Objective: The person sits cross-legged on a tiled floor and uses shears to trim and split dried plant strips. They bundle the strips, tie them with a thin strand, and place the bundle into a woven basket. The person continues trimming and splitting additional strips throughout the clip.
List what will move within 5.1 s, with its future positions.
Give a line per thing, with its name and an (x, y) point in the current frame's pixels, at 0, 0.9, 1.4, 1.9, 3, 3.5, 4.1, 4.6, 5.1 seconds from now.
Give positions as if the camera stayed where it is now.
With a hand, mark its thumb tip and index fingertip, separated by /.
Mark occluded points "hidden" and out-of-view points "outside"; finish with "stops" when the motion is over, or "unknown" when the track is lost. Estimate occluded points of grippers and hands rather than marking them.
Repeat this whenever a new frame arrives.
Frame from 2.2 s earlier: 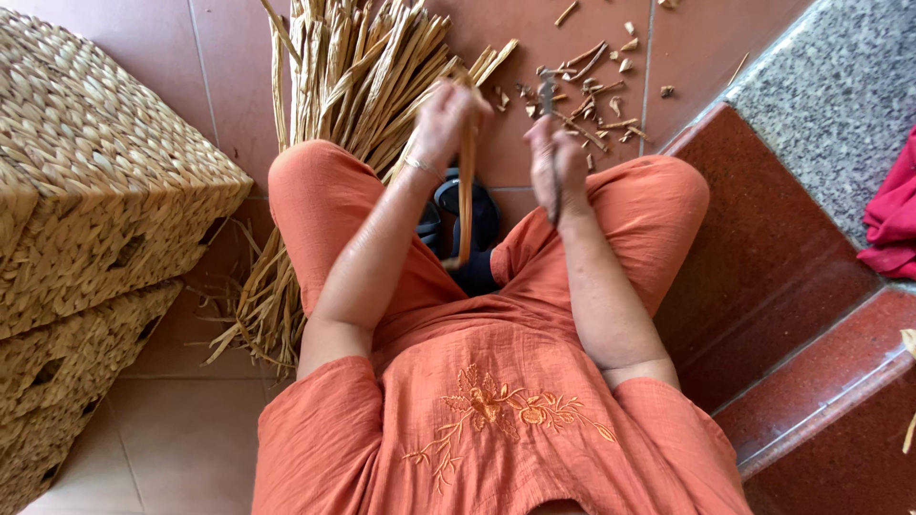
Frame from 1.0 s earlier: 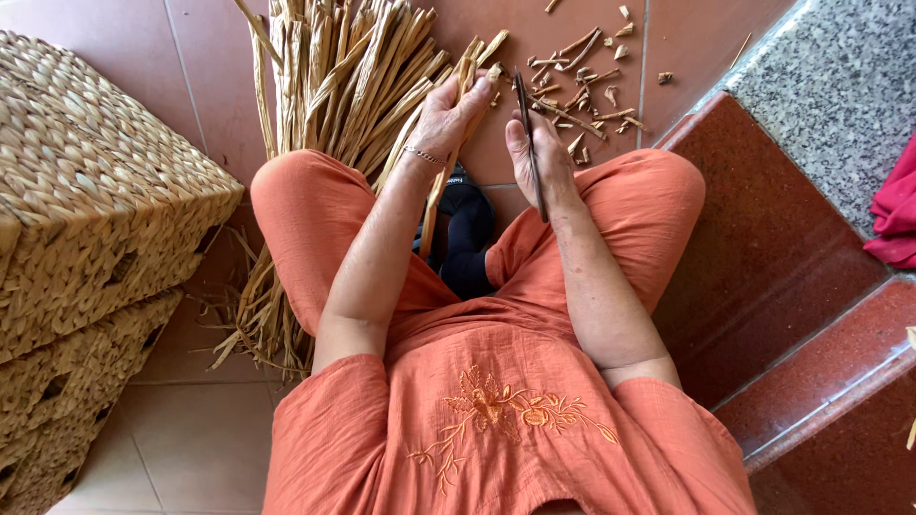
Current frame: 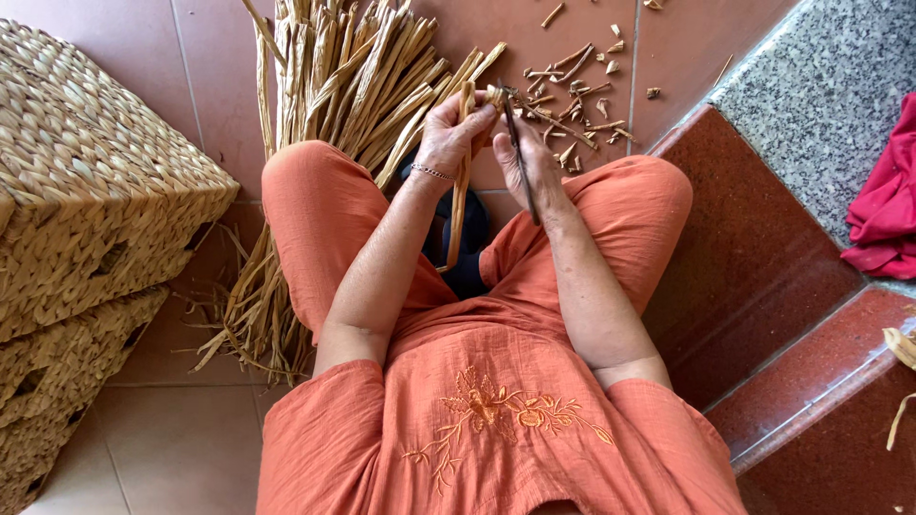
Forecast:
dark metal shears: (518, 154) (515, 159) (560, 132) (559, 133) (525, 147) (523, 150) (518, 151) (536, 132) (643, 160)
bundle of dried plant strips: (462, 172) (447, 163) (425, 154) (454, 103) (468, 156) (473, 168) (471, 168) (475, 165) (568, 160)
left hand: (490, 108)/(492, 100) (489, 113)/(488, 116) (445, 72)/(448, 71) (482, 87)/(468, 67) (498, 93)/(498, 97) (505, 99)/(504, 105) (499, 97)/(498, 103) (509, 101)/(508, 98) (535, 222)/(533, 177)
right hand: (498, 132)/(503, 113) (498, 137)/(502, 141) (575, 103)/(537, 125) (577, 107)/(536, 126) (511, 125)/(515, 125) (510, 129)/(518, 143) (505, 129)/(511, 142) (508, 120)/(508, 126) (632, 124)/(618, 134)

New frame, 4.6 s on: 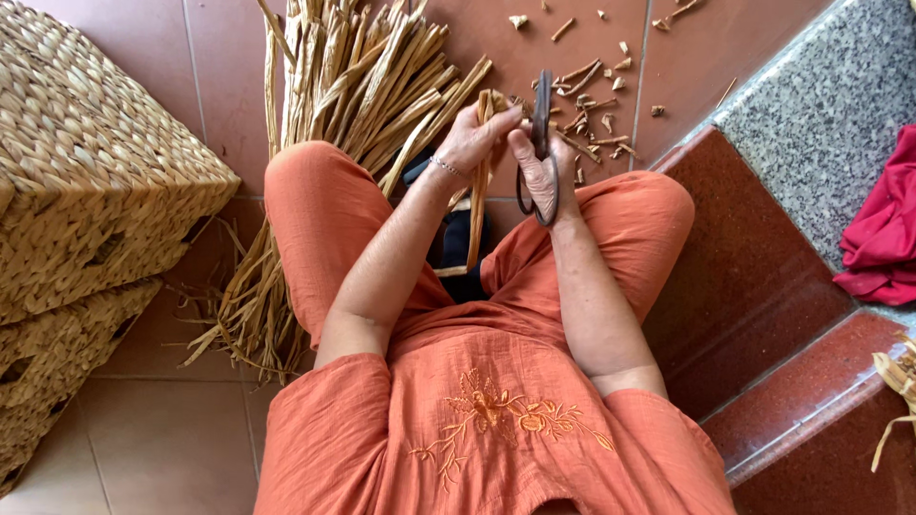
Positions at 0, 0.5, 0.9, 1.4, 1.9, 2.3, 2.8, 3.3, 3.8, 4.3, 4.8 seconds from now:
dark metal shears: (541, 146) (653, 187) (791, 265) (717, 295) (774, 372) stops
bundle of dried plant strips: (479, 175) (572, 175) (610, 105) (657, 199) (646, 286) (650, 263) (616, 218) (605, 210) (597, 220) (597, 224) (597, 248)
left hand: (516, 114)/(515, 110) (536, 234)/(536, 189) (567, 154)/(538, 131) (622, 208)/(627, 195) (620, 289)/(638, 273) (615, 230)/(633, 223) (573, 151)/(595, 133) (571, 180)/(565, 163) (568, 210)/(563, 210) (579, 200)/(581, 186) (587, 242)/(605, 208)
right hand: (515, 133)/(514, 138) (637, 144)/(622, 153) (753, 218)/(781, 213) (689, 297)/(721, 273) (846, 381)/(867, 367) (705, 303)/(739, 276) (664, 239)/(666, 245) (628, 224)/(634, 200) (637, 209)/(633, 202) (622, 222)/(625, 212) (622, 232)/(622, 234)

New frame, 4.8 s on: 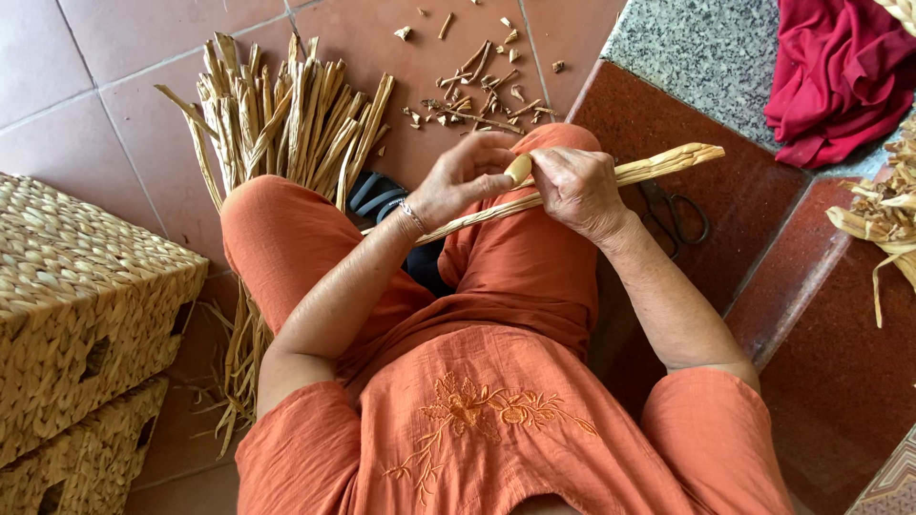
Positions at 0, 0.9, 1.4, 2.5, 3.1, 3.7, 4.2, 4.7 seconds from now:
bundle of dried plant strips: (518, 183) (510, 172) (525, 167) (538, 170) (493, 135) (477, 136) (485, 154) (486, 152)
left hand: (506, 180)/(513, 145) (509, 153)/(507, 146) (484, 170)/(485, 161) (518, 198)/(517, 172) (452, 134)/(457, 121) (469, 143)/(467, 136) (488, 161)/(492, 168) (479, 149)/(475, 143)
right hand: (533, 160)/(533, 161) (523, 153)/(523, 152) (576, 136)/(576, 129) (622, 149)/(617, 138) (561, 143)/(548, 131) (530, 150)/(525, 132) (536, 135)/(539, 135) (525, 150)/(528, 150)

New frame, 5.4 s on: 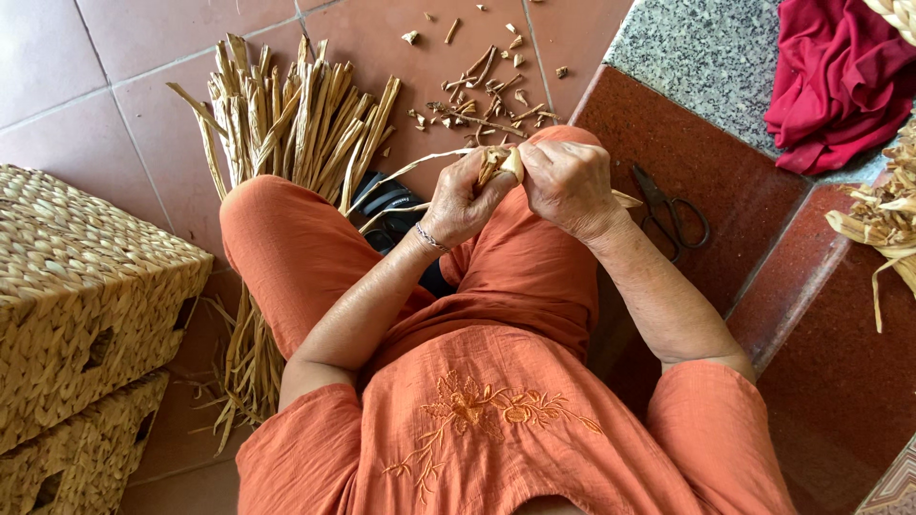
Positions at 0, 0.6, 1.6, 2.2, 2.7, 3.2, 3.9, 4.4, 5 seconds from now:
bundle of dried plant strips: (498, 163) (480, 143) (496, 187) (461, 184) (514, 195) (469, 177) (504, 172) (815, 347) (844, 428)
left hand: (513, 179)/(511, 153) (476, 143)/(487, 126) (516, 171)/(536, 146) (492, 163)/(492, 147) (540, 204)/(551, 157) (493, 157)/(496, 144) outside (675, 214)/(671, 214) (692, 331)/(699, 314)
right hand: (524, 154)/(522, 146) (547, 130)/(553, 103) (534, 163)/(532, 149) (604, 209)/(613, 187) (549, 182)/(544, 176) (434, 253)/(439, 184) (702, 291)/(690, 268) (870, 441)/outside (717, 350)/(732, 334)

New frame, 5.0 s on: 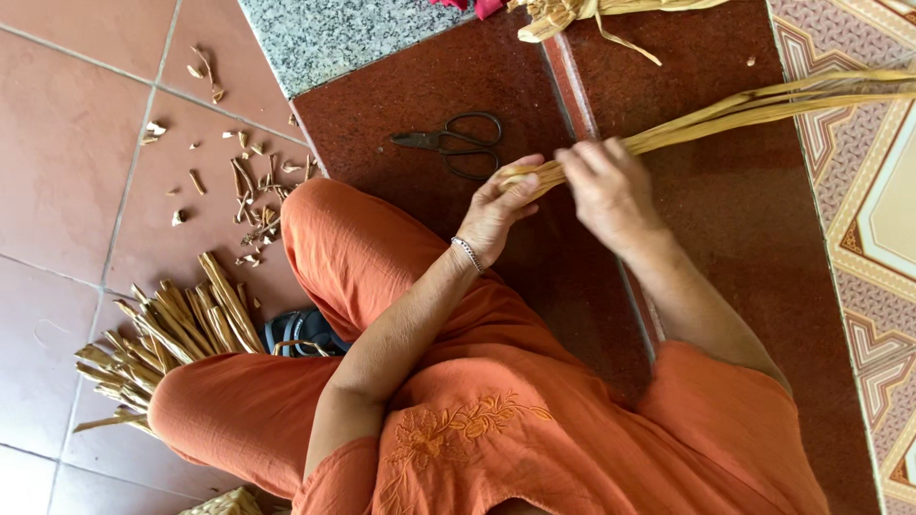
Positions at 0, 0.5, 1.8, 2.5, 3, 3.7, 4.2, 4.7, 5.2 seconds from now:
bundle of dried plant strips: (701, 123) (699, 83) (597, 80) stops
long dried plant strip: hidden hidden (224, 235) (239, 280) (274, 267) (255, 280) (250, 281) (265, 274) (272, 268)
left hand: (531, 180)/(532, 157) (222, 203)/(203, 192) (248, 253)/(248, 252) (219, 304)/(190, 300) (283, 297)/(294, 298) (257, 300)/(271, 303) (248, 296)/(242, 295) (276, 281)/(264, 259) (276, 266)/(273, 262)
right hand: (576, 165)/(567, 145) (638, 120)/(618, 100) (299, 138)/(288, 137) (287, 244)/(273, 243) (262, 232)/(262, 235) (256, 258)/(252, 259) (260, 266)/(253, 263) (258, 263)/(256, 265) (272, 262)/(270, 260)

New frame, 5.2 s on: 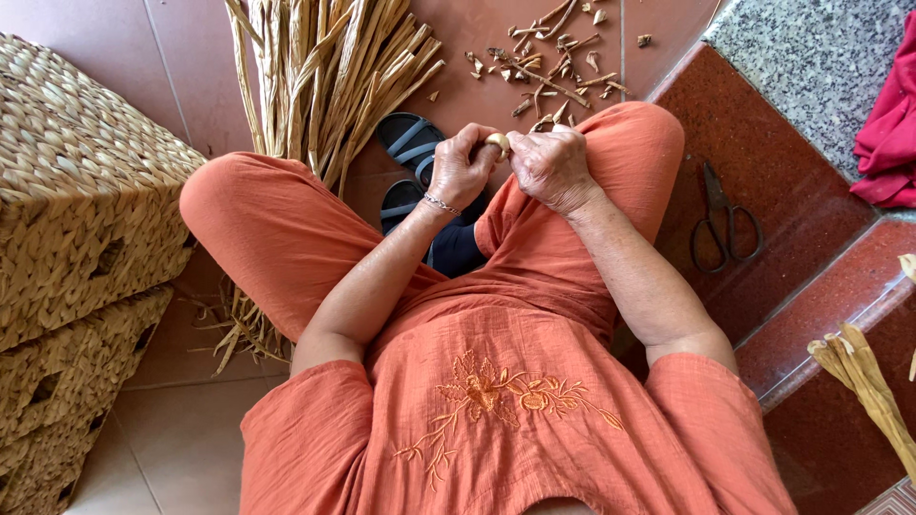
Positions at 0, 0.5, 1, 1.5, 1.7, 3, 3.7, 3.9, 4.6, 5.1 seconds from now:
long dried plant strip: (498, 143) (524, 119) (526, 149) (527, 155) (534, 158) (542, 172) (556, 129) (574, 130) (548, 144) (516, 149)
left hand: (498, 143)/(497, 136) (472, 150)/(471, 133) (493, 152)/(489, 129) (491, 150)/(491, 150) (505, 166)/(509, 176) (541, 181)/(542, 156) (473, 139)/(486, 119) (488, 154)/(503, 131) (533, 170)/(541, 143) (523, 134)/(531, 129)
right hand: (512, 145)/(514, 142) (622, 78)/(618, 76) (574, 164)/(569, 149) (574, 157)/(572, 157) (570, 143)/(563, 141) (555, 165)/(560, 165) (634, 141)/(636, 124) (682, 107)/(673, 102) (587, 111)/(576, 127) (701, 230)/(737, 203)

